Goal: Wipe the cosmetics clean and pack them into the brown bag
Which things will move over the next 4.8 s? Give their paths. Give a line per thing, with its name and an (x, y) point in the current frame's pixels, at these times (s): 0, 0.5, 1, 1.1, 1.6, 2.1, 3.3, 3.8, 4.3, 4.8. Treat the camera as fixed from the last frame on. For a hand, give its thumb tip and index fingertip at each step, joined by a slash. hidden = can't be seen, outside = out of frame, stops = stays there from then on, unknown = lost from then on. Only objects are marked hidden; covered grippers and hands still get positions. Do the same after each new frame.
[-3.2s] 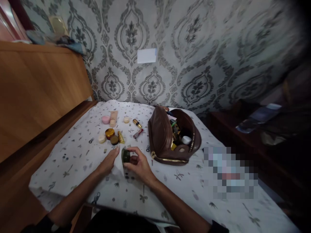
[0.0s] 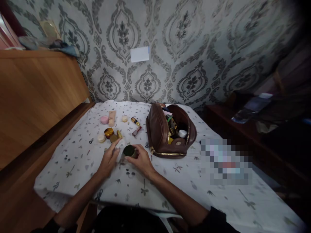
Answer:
dark green jar with pale lid: (129, 151) (128, 155) (125, 157) (126, 157) (130, 155) (128, 155) (162, 137) (182, 126) (170, 128) hidden
white wipe: (120, 148) (121, 155) (123, 149) (124, 150) (122, 159) (117, 158) (133, 147) (158, 137) stops
left hand: (121, 148)/(123, 139) (123, 149)/(126, 151) (123, 148)/(124, 150) (125, 150)/(125, 151) (119, 163)/(127, 163) (119, 158)/(121, 157) (132, 149)/(140, 147) (152, 135)/(169, 128) (151, 134)/(170, 128) (149, 134)/(168, 129)
right hand: (125, 157)/(129, 148) (125, 161)/(127, 151) (126, 163)/(127, 144) (126, 164)/(128, 142) (126, 163)/(126, 145) (124, 163)/(125, 151) (159, 144)/(164, 129) (183, 131)/(182, 118) (172, 134)/(171, 130) (167, 138)/(163, 133)

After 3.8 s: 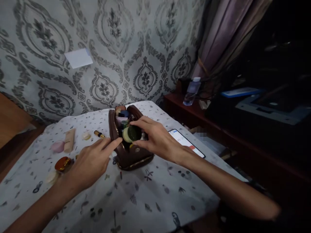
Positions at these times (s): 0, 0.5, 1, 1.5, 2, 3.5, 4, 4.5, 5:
dark green jar with pale lid: (131, 134) (125, 137) hidden hidden hidden (127, 146) stops
brown leather cosmetics bag: (130, 141) (131, 138) (129, 138) (129, 138) (129, 139) (133, 135) (130, 138) (126, 139) (125, 140)
right hand: (132, 141)/(127, 127) (127, 145)/(126, 140) (125, 150)/(122, 144) (124, 151)/(122, 146) (124, 147)/(119, 148) (142, 166)/(135, 167) (128, 149)/(127, 148) (126, 152)/(124, 149) (124, 152)/(121, 145)

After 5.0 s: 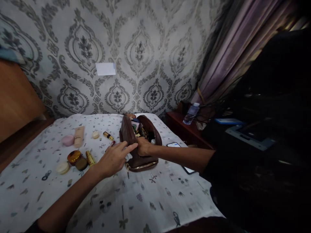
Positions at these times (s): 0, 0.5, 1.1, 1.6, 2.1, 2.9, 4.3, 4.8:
white wipe: (128, 157) (127, 157) (130, 156) (130, 156) (131, 156) (114, 170) (79, 171) (89, 174)
shiny gold cosmetic bottle: (90, 159) (90, 159) (90, 159) (90, 159) (90, 159) (90, 159) (96, 166) (94, 186)
left hand: (120, 157)/(136, 145) (119, 156)/(136, 144) (120, 155)/(139, 143) (119, 155)/(139, 143) (120, 154)/(140, 142) (104, 171)/(116, 165) (76, 175)/(83, 161) (90, 174)/(89, 178)
right hand: (136, 154)/(132, 147) (140, 152)/(138, 148) (150, 156)/(147, 160) (148, 158)/(146, 163) unknown

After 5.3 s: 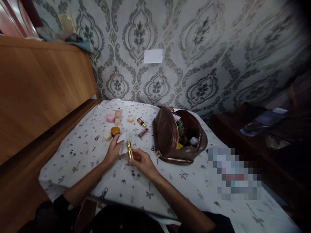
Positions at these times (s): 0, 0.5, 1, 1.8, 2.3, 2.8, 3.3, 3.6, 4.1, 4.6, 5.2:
white wipe: (122, 146) (132, 151) (131, 156) (129, 152) (122, 144) (121, 147) (127, 149) (127, 154) (129, 154) (127, 152) (126, 151)
shiny gold cosmetic bottle: (130, 151) (139, 145) (139, 147) (138, 147) (133, 147) (133, 146) (134, 145) (133, 151) (139, 151) (138, 149) (139, 147)
left hand: (123, 141)/(126, 137) (129, 152)/(138, 147) (129, 159)/(134, 153) (129, 153)/(134, 144) (126, 144)/(127, 144) (127, 143)/(126, 134) (131, 153)/(132, 141) (132, 154)/(131, 152) (134, 149)/(133, 153) (135, 153)/(133, 148) (133, 147)/(133, 143)
right hand: (128, 161)/(129, 154) (129, 155)/(134, 147) (143, 143)/(141, 146) (140, 144)/(139, 146) (138, 146)/(138, 149) (135, 149)/(137, 148) (138, 147)/(139, 148) (134, 150)/(137, 155) (137, 150)/(141, 156) (140, 147)/(139, 148) (142, 145)/(140, 146)

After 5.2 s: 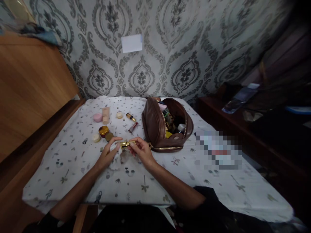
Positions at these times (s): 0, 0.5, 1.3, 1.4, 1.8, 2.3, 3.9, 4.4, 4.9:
white wipe: (116, 150) (115, 150) (116, 149) (116, 149) (122, 166) (147, 157) (169, 142) (166, 146) hidden
shiny gold cosmetic bottle: (127, 144) (126, 143) (124, 144) (125, 144) (138, 154) (170, 153) hidden (210, 110) (198, 105)
brown leather cosmetics bag: (167, 126) (167, 126) (167, 126) (167, 126) (167, 126) (167, 126) (173, 123) (171, 126) (172, 123)
left hand: (122, 145)/(122, 141) (121, 146)/(119, 146) (124, 148)/(122, 143) (125, 148)/(122, 144) (130, 143)/(130, 152) (152, 157)/(155, 149) (172, 156)/(180, 138) (167, 155)/(174, 142) (171, 150)/(171, 138)
right hand: (130, 142)/(129, 143) (130, 142)/(129, 143) (131, 141)/(131, 144) (130, 141)/(131, 145) (136, 156)/(136, 156) (177, 151)/(171, 153) unknown

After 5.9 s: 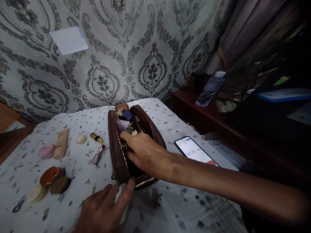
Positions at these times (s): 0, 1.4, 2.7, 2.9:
shiny gold cosmetic bottle: (126, 146) (131, 168) hidden hidden
left hand: (115, 200)/(132, 180) (108, 201)/(132, 182) (91, 150)/(92, 144) (91, 145)/(97, 137)
right hand: (131, 150)/(123, 147) (139, 169)/(137, 176) unknown

